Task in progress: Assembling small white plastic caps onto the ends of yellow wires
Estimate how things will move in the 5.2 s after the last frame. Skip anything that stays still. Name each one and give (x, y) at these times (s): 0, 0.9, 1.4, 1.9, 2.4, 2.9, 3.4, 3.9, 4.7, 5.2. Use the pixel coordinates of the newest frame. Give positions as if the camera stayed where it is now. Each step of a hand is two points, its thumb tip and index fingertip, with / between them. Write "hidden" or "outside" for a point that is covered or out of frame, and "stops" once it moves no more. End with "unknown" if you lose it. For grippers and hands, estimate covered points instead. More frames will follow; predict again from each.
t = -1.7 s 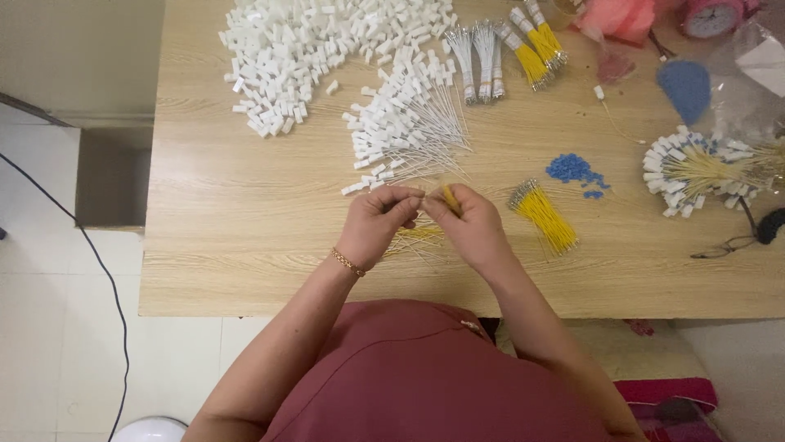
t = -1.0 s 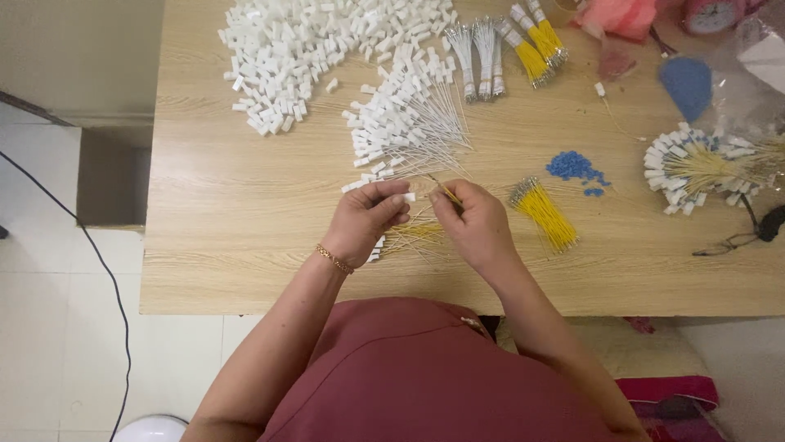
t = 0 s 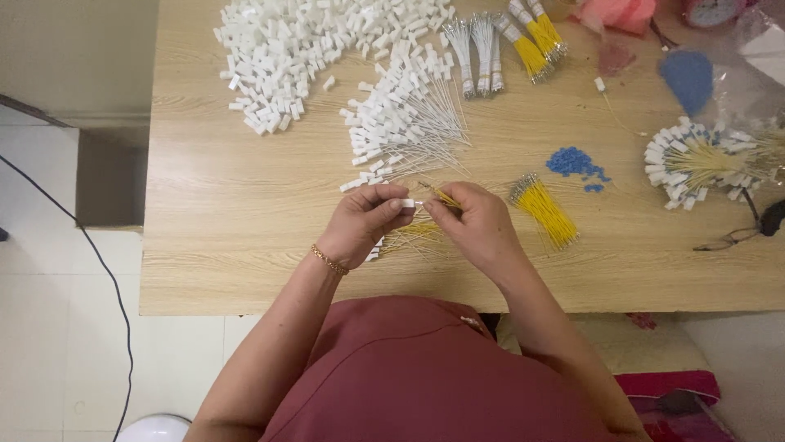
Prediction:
small bunch of yellow wires: (446, 199) (425, 208) (482, 169) (459, 177) (442, 195) (439, 205) (442, 205) (439, 199) (469, 167) (454, 184)
white plastic cap with white wire: (407, 203) (407, 215) (388, 213) (372, 211) (372, 211) hidden hidden hidden hidden hidden
white plastic cap with white wire: hidden hidden hidden (362, 185) (368, 182) (400, 203) (403, 204) (407, 205) (372, 212) hidden
left hand: (399, 204)/(404, 193) (399, 216)/(403, 208) (387, 213)/(387, 209) (367, 190)/(359, 182) (371, 191)/(368, 172) (391, 201)/(400, 194) (394, 204)/(405, 195) (397, 205)/(405, 195) (380, 217)/(381, 202) (384, 186)/(386, 184)
right hand: (431, 205)/(435, 204) (415, 211)/(420, 213) (472, 172)/(465, 169) (450, 179)/(448, 186) (419, 198)/(419, 193) (425, 207)/(428, 207) (424, 212)/(429, 212) (429, 211)/(430, 210) (464, 172)/(457, 172) (442, 190)/(442, 192)

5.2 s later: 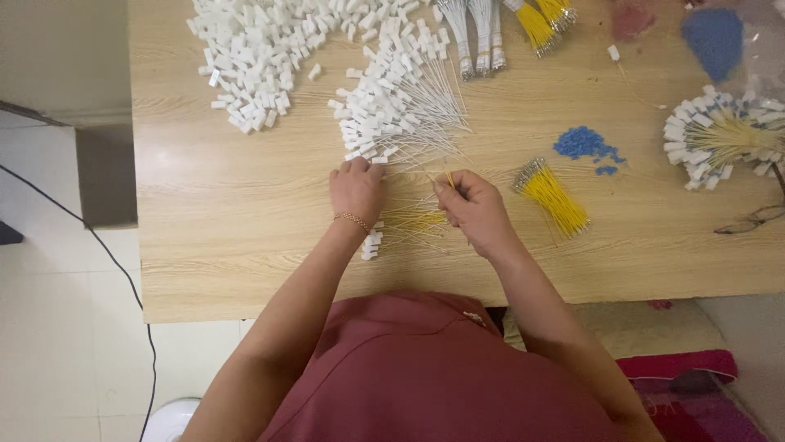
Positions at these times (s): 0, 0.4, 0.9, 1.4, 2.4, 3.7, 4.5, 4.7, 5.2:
small bunch of yellow wires: (450, 179) (437, 186) (431, 203) (438, 203) (435, 204) (403, 194) (428, 188) (428, 193) (424, 196)
white plastic cap with white wire: hidden (389, 189) (403, 199) (403, 202) (401, 205) (372, 213) (371, 202) hidden hidden
white plastic cap with white wire: hidden hidden hidden hidden hidden (373, 192) (364, 179) (380, 189) (401, 196)
left hand: (380, 179)/(381, 176) (392, 195)/(395, 182) (405, 201)/(404, 197) (405, 205)/(405, 198) (393, 203)/(394, 184) (373, 202)/(374, 199) (366, 182)/(370, 171) (372, 196)/(379, 183) (392, 199)/(394, 197)
right hand: (437, 187)/(437, 187) (428, 192)/(429, 198) (415, 208)/(419, 211) (418, 211)/(420, 205) (417, 213)/(422, 214) (399, 190)/(402, 201) (418, 194)/(415, 193) (415, 197)/(413, 197) (417, 199)/(414, 204)

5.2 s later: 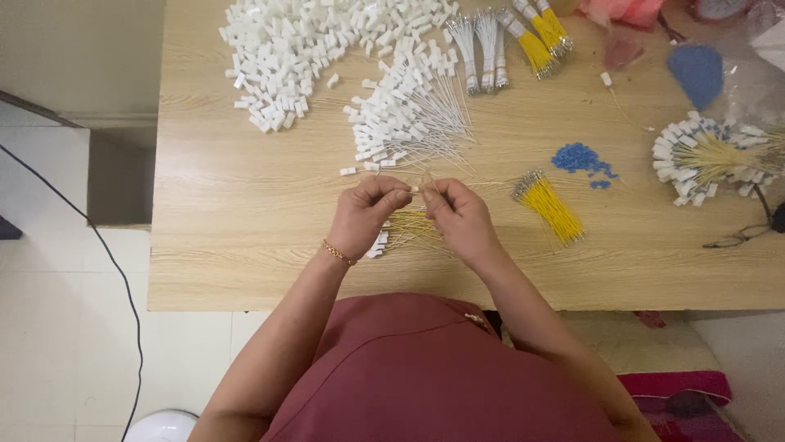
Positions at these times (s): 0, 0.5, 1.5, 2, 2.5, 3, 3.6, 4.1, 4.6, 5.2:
small bunch of yellow wires: (434, 189) (443, 199) (446, 194) (446, 193) (433, 195) (420, 201) (418, 198) (450, 162) (443, 182) (439, 200)
white plastic cap with white wire: (412, 189) (405, 189) (401, 194) (402, 198) (401, 199) (395, 205) (403, 199) (385, 198) (385, 198) hidden
white plastic cap with white wire: hidden hidden hidden hidden (388, 161) (388, 161) (388, 161) (388, 161) (389, 160) (408, 193)
left hand: (404, 192)/(405, 190) (400, 194)/(398, 179) (399, 200)/(390, 180) (403, 204)/(393, 184) (404, 207)/(395, 187) (403, 214)/(396, 197) (399, 206)/(401, 198) (389, 181)/(386, 182) (388, 170)/(388, 164) (408, 189)/(410, 185)
right hand: (428, 191)/(424, 196) (424, 201)/(424, 199) (430, 199)/(427, 201) (423, 198)/(427, 202) (425, 200)/(426, 201) (411, 206)/(419, 209) (412, 204)/(418, 208) (448, 165)/(441, 165) (431, 186)/(431, 184) (423, 197)/(422, 195)

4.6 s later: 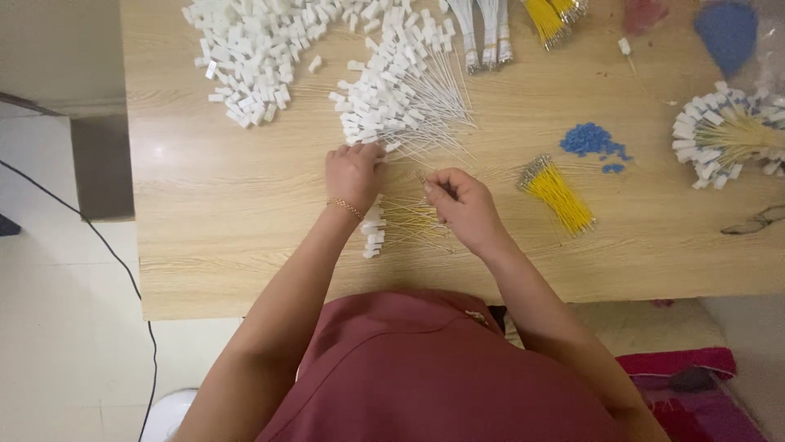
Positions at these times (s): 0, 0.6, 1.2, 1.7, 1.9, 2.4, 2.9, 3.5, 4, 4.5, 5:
small bunch of yellow wires: (439, 184) (435, 210) (441, 212) (441, 214) (440, 213) (428, 208) (418, 214) (412, 202) (421, 200) (423, 212) (419, 224)
white plastic cap with white wire: (381, 153) (400, 203) (400, 209) (390, 204) (389, 201) (391, 200) (391, 212) (386, 220) (386, 220) (386, 220) hidden
white plastic cap with white wire: (361, 163) (361, 163) (361, 163) (361, 163) (361, 163) (361, 163) (361, 163) (363, 164) (360, 163) (375, 196) (391, 209)
left hand: (381, 164)/(381, 158) (401, 199)/(403, 193) (396, 206)/(395, 190) (390, 204)/(387, 186) (389, 203)/(386, 187) (392, 202)/(387, 186) (395, 212)/(393, 200) (365, 171)/(363, 160) (360, 170)/(362, 165) (381, 201)/(377, 186) (383, 205)/(386, 192)
right hand: (427, 189)/(426, 186) (417, 208)/(416, 205) (422, 213)/(422, 210) (419, 216)/(419, 216) (419, 213)/(421, 215) (413, 211)/(411, 209) (406, 219)/(410, 218) (406, 201)/(406, 205) (409, 205)/(409, 201) (409, 215)/(411, 208) (413, 225)/(414, 227)

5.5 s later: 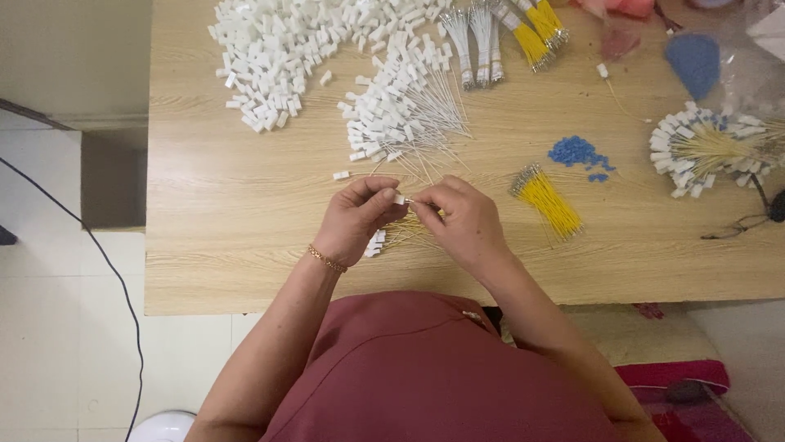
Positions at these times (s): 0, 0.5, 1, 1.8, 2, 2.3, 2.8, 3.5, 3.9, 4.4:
white plastic cap with white wire: (399, 199) (398, 195) (397, 196) (398, 195) (398, 198) (402, 200) (400, 199) (408, 204) (393, 207) (378, 193)
left hand: (391, 193)/(393, 184) (391, 189)/(392, 181) (390, 188)/(392, 183) (390, 187)/(392, 181) (390, 191)/(393, 182) (393, 192)/(394, 184) (392, 192)/(392, 183) (400, 199)/(399, 190) (401, 208)/(395, 199) (377, 212)/(380, 209)
right hand: (417, 204)/(416, 206) (419, 200)/(421, 198) (416, 200)/(424, 200) (417, 197)/(423, 200) (418, 200)/(424, 201) (419, 204)/(428, 206) (423, 204)/(431, 206) (416, 206)/(424, 203) (459, 187)/(456, 186) (528, 186)/(544, 184)

